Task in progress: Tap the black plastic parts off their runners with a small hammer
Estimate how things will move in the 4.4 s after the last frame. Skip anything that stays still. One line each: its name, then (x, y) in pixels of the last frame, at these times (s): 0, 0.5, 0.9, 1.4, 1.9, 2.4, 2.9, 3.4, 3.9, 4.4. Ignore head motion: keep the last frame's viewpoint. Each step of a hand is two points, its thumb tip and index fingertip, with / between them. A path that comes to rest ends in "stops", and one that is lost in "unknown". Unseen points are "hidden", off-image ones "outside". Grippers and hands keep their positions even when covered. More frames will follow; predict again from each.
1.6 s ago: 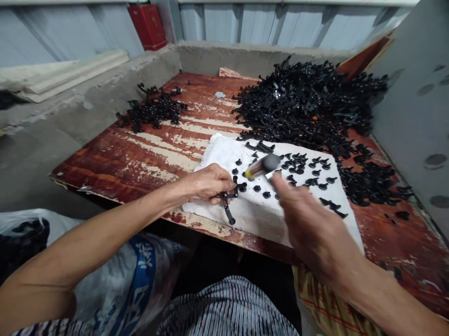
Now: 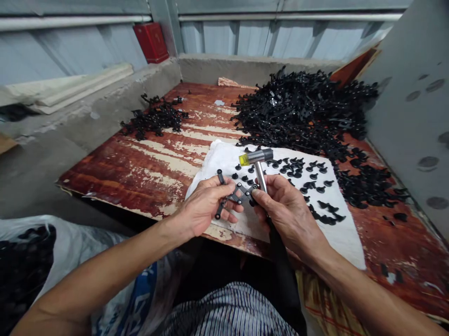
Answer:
small hammer with yellow tip: (264, 189) (269, 196) (278, 207) (278, 208) (277, 208) (264, 178) (252, 166) (271, 161) (271, 169) (288, 198)
black plastic branched runner: (234, 195) (219, 176) (223, 174) (223, 174) (224, 174) (226, 174) (226, 174) (226, 175) (224, 173) (230, 175)
left hand: (238, 186)/(237, 186) (228, 172)/(224, 172) (231, 172)/(227, 170) (229, 172)/(226, 170) (228, 172)/(224, 169) (230, 170)/(227, 169) (229, 170)/(228, 169) (230, 171)/(227, 171) (231, 165)/(227, 169) (235, 166)/(232, 176)
right hand: (251, 188)/(256, 187) (259, 197)/(265, 199) (268, 211)/(270, 212) (270, 211)/(271, 212) (270, 211)/(270, 213) (273, 190)/(258, 164) (270, 186)/(252, 160) (273, 178)/(259, 148) (272, 182)/(260, 158) (287, 201)/(282, 182)

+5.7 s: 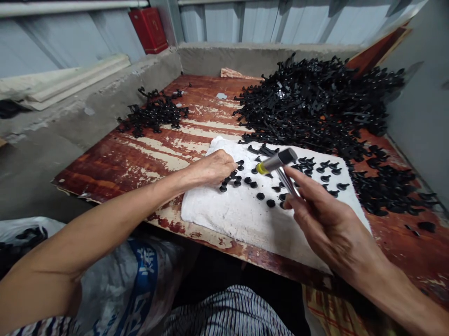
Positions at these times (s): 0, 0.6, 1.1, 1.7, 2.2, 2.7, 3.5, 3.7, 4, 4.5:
small hammer with yellow tip: (290, 187) (267, 152) (254, 156) (280, 173) (282, 192) (308, 214) (307, 213) (307, 213) (307, 212) (290, 203)
black plastic branched runner: (230, 176) (231, 176) (230, 178) (245, 186) (244, 189) (242, 188) (242, 189) (242, 189) (242, 189) (239, 186)
left hand: (233, 168)/(225, 173) (231, 171)/(225, 176) (230, 172)/(226, 176) (246, 166)/(230, 179) (246, 182)/(239, 193) (243, 184)/(229, 194) (243, 185)/(228, 195) (243, 185)/(228, 195) (244, 186)/(228, 196) (240, 184)/(226, 188)
right hand: (289, 192)/(278, 162) (276, 173)/(260, 143) (271, 176)/(251, 154) (261, 173)/(269, 179) (267, 195)/(271, 204) (293, 212)/(290, 223) (293, 212)/(291, 224) (292, 211)/(291, 224) (291, 211)/(291, 223) (290, 212)/(279, 196)

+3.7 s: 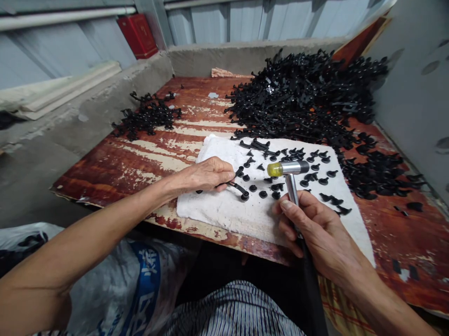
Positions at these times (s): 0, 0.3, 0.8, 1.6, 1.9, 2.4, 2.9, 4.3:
small hammer with yellow tip: (294, 199) (294, 198) (278, 192) (252, 162) (253, 163) (254, 163) (315, 187) (294, 180)
black plastic branched runner: (256, 146) (256, 146) (256, 146) (256, 146) (256, 146) (256, 146) (256, 146) (251, 189)
left hand: (235, 178)/(221, 189) (236, 179)/(221, 189) (232, 178)/(218, 182) (230, 181)/(216, 182) (230, 182)/(216, 180) (230, 179)/(216, 181) (227, 122)/(229, 122) (269, 181)/(254, 184)
right hand: (279, 198)/(281, 211) (278, 198)/(281, 210) (278, 199)/(268, 186) (275, 181)/(254, 154) (275, 180)/(253, 154) (275, 181)/(255, 157) (315, 188)/(308, 167) (279, 183)/(282, 191)

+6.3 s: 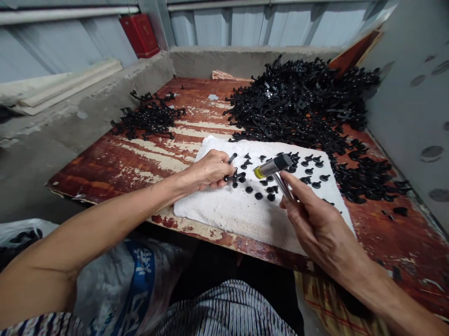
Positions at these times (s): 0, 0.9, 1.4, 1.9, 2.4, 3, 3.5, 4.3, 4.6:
small hammer with yellow tip: (287, 191) (254, 171) (302, 187) (295, 201) (294, 202) (290, 193) (274, 180) (269, 190) (285, 189)
black plastic branched runner: (230, 175) (233, 176) (233, 191) (235, 193) (235, 193) (238, 195) (239, 197) (239, 199) (251, 199)
left hand: (234, 172)/(231, 171) (235, 173)/(230, 173) (237, 183)/(230, 191) (237, 188)/(232, 197) (237, 190)/(232, 198) (240, 192)/(231, 200) (239, 193)/(230, 201) (243, 197)/(231, 201) (259, 194)/(244, 200)
right hand: (284, 201)/(274, 174) (280, 193)/(259, 162) (297, 194)/(291, 168) (293, 204)/(288, 183) (292, 204)/(287, 184) (292, 208)/(281, 177) (295, 212)/(272, 176) (279, 203)/(262, 188) (269, 189)/(275, 194)

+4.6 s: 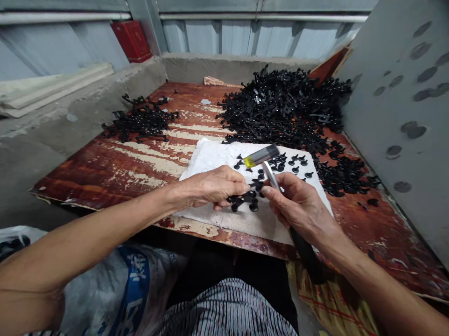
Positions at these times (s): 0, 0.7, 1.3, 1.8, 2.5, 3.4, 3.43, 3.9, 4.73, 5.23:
small hammer with yellow tip: (274, 184) (270, 178) (298, 203) (297, 201) (297, 202) (297, 194) (300, 191) (276, 182) (294, 199) (299, 199)
black plastic branched runner: (245, 196) (247, 196) (236, 196) (235, 197) (234, 197) (236, 202) (236, 202) (236, 202) (238, 190) (238, 189)
left hand: (251, 190)/(238, 196) (253, 192)/(246, 194) (244, 189)/(237, 197) (241, 191)/(234, 199) (241, 191)/(234, 200) (239, 193)/(232, 201) (240, 192)/(232, 200) (239, 191)/(230, 198) (239, 188)/(246, 178) (233, 205)/(239, 205)
right hand: (260, 185)/(266, 189) (252, 178)/(260, 183) (287, 203)/(285, 206) (287, 202)/(284, 205) (288, 203)/(285, 205) (298, 212)/(288, 178) (300, 212)/(290, 177) (293, 219)/(279, 182) (295, 211)/(286, 182) unknown

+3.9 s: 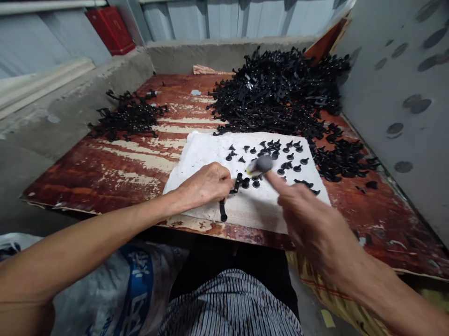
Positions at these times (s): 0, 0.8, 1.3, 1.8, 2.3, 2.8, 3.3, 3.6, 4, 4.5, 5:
small hammer with yellow tip: (265, 171) (286, 188) (291, 188) (295, 187) (299, 187) (299, 186) (299, 186) (299, 187) (296, 185) (280, 175) (277, 178)
black plastic branched runner: (227, 195) (228, 183) (229, 181) (230, 197) (242, 185) stops
left hand: (230, 184)/(220, 191) (228, 180)/(237, 170) (224, 199)/(230, 198) (226, 200)/(230, 206) (250, 183)/(242, 187) (252, 184)/(243, 188) (253, 186)/(245, 188) (253, 184)/(241, 189) stops
right hand: (285, 209)/(268, 170) (287, 200)/(277, 171) unknown

